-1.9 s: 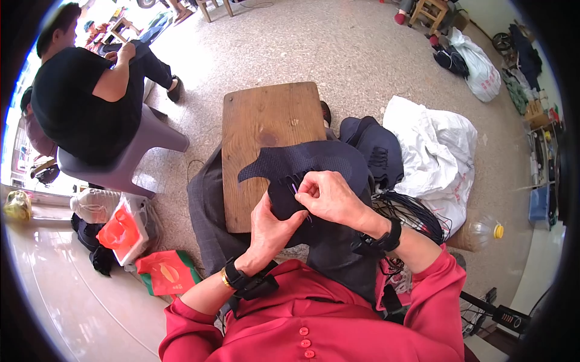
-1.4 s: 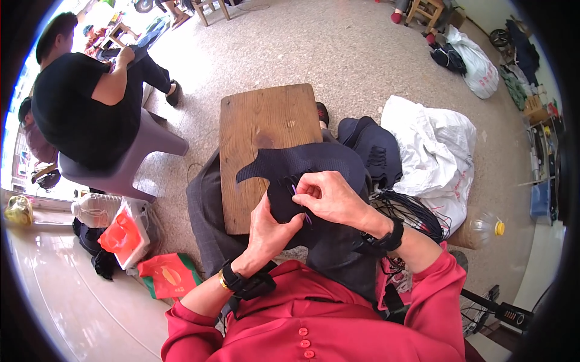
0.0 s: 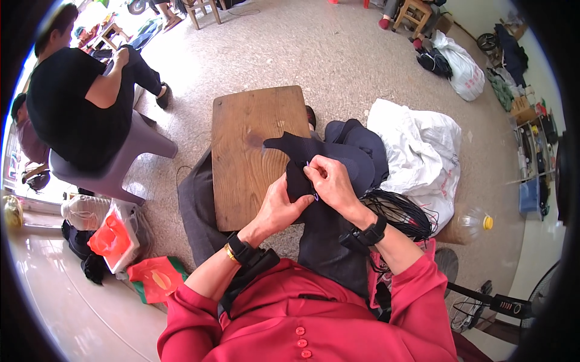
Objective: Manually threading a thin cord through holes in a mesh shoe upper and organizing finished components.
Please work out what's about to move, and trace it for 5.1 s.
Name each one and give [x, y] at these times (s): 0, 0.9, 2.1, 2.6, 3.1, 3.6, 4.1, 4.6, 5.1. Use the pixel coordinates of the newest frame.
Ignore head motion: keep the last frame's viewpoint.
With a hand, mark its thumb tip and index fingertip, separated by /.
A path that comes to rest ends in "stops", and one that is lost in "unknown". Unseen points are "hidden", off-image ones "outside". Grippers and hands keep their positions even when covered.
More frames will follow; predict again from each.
navy mesh shoe upper with black lacing: [324, 165] [332, 178] [325, 179] [326, 177] [329, 173] [327, 169] [332, 167] [332, 167] [323, 167]
purple threading needle: [312, 180] [326, 188] [325, 168] [326, 165] [328, 176] [323, 176] [321, 164] [326, 158] [330, 171]
left hand: [310, 197]/[306, 174] [321, 205]/[323, 185] [326, 202]/[328, 184] [326, 197]/[328, 180] [323, 198]/[324, 177] [317, 200]/[313, 203] [319, 195]/[306, 197] [320, 192]/[310, 191] [319, 195]/[309, 196]
right hand: [305, 166]/[312, 172] [321, 174]/[325, 187] [321, 166]/[326, 175] [322, 161]/[326, 169] [323, 166]/[325, 176] [318, 168]/[321, 178] [317, 164]/[322, 173] [321, 158]/[325, 166] [329, 157]/[328, 169]

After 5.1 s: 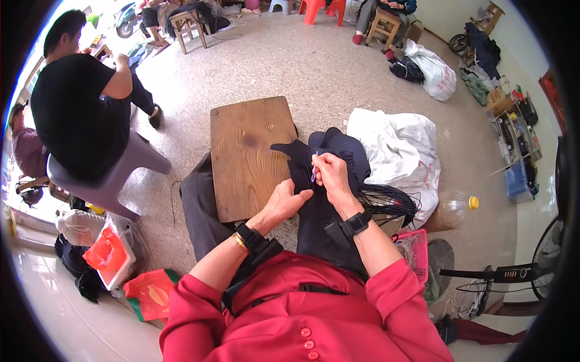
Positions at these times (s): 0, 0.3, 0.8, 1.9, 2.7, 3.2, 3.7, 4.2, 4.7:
navy mesh shoe upper with black lacing: [308, 165] [305, 164] [314, 172] [314, 174] [298, 166] [287, 172] [282, 173] stops
purple threading needle: [314, 167] [316, 168] [317, 185] [314, 192] [327, 188] [312, 186] [305, 186] stops
left hand: [308, 189]/[299, 193] [306, 190]/[292, 196] [301, 189]/[302, 198] [304, 190]/[301, 205] [289, 181]/[294, 178] [280, 222]/[273, 224] [262, 198]/[259, 189] [264, 186]/[261, 182] [262, 186]/[259, 182]
right hand: [312, 154]/[312, 165] [315, 155]/[315, 166] [318, 193]/[319, 187] [316, 198]/[320, 194] [325, 194]/[326, 192] [311, 194]/[316, 198] [311, 190]/[313, 188] [310, 188]/[314, 184] [309, 187]/[314, 183]

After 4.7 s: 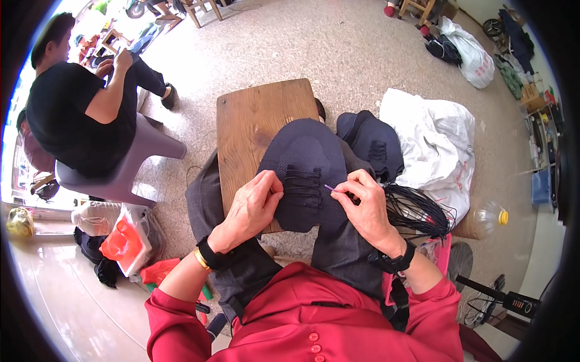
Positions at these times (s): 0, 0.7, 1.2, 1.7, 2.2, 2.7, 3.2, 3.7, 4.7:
purple threading needle: [330, 188] [330, 188] [331, 186] [332, 184] [332, 184] [330, 184] [331, 184] [332, 183] [337, 167]
left hand: [279, 192]/[276, 188] [282, 191]/[279, 186] [281, 191]/[279, 187] [279, 194]/[277, 189] [280, 191]/[278, 185] [275, 190]/[276, 184] [275, 189]/[275, 183] [275, 189]/[274, 183] [260, 172]/[253, 168]
right hand: [335, 195]/[340, 191] [334, 194]/[339, 191] [335, 193]/[339, 190] [336, 192]/[339, 188] [335, 191]/[339, 188] [335, 192]/[339, 189] [335, 192]/[340, 188] [336, 190]/[339, 186] [341, 174]/[344, 171]

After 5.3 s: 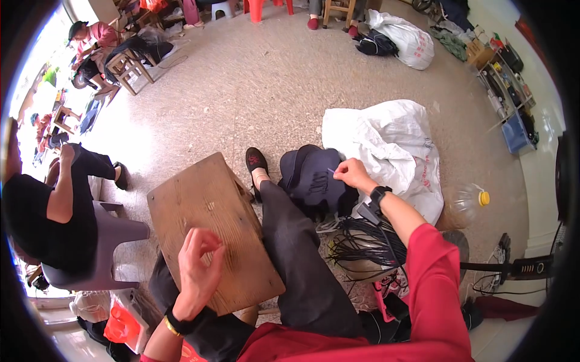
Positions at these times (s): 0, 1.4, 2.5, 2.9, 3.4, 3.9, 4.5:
purple threading needle: [333, 171] [348, 235] [272, 288] [248, 245] [220, 205] [201, 196] [205, 196]
left hand: [220, 246]/[214, 245] [215, 290]/[206, 290] [172, 297]/[169, 297] [186, 292]/[180, 293] [198, 286]/[192, 286] [197, 283]/[191, 284] [188, 274]/[183, 278]
right hand: [334, 175]/[335, 173] [340, 231]/[338, 232] [274, 278]/[277, 277] [256, 246]/[264, 244] [232, 209]/[238, 204] [209, 199]/[220, 192] [317, 185]/[319, 189]

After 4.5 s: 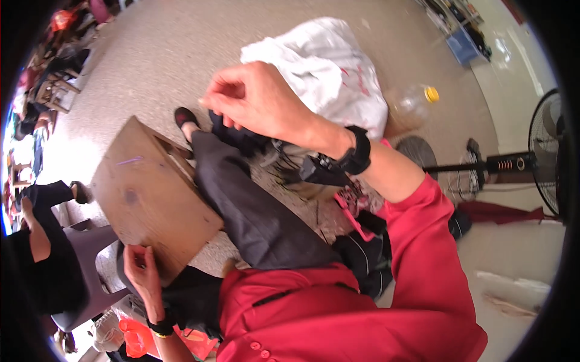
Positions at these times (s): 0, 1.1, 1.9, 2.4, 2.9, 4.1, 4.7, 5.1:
stack of navy shoe uppers: [237, 133] [237, 133] [237, 133] [246, 109] [244, 108] [240, 112] stops
left hand: [147, 248]/[144, 254] [151, 248]/[147, 256] [170, 195]/[160, 195] [232, 105]/[222, 102] [234, 130]/[221, 122] [234, 133]/[219, 124] [225, 128]/[219, 122] [233, 128]/[213, 124]
right hand: [205, 102]/[213, 107] [246, 94]/[251, 95] [268, 118]/[275, 107] [266, 121]/[274, 113] [269, 117]/[275, 114] [265, 121]/[268, 114] [254, 109]/[261, 101] [255, 111]/[264, 110]

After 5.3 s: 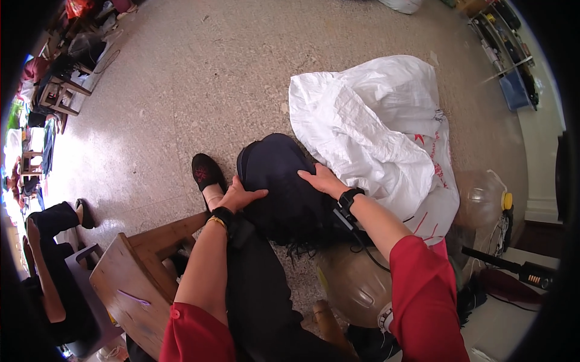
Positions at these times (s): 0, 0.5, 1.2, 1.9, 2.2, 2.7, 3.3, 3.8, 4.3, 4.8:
stack of navy shoe uppers: [281, 188] [282, 190] [283, 189] [274, 174] [278, 146] [330, 177] outside outside outside outside
left hand: [268, 193]/[238, 177] [270, 194]/[230, 184] [269, 187]/[245, 189] [258, 176]/[249, 170] [257, 146]/[247, 145] [285, 177]/[257, 146] unknown
right hand: [297, 171]/[312, 166] [294, 181]/[309, 178] [298, 183]/[299, 187] [288, 166]/[291, 154] [298, 132]/[301, 127] [388, 129]/[346, 132] outside outside outside outside

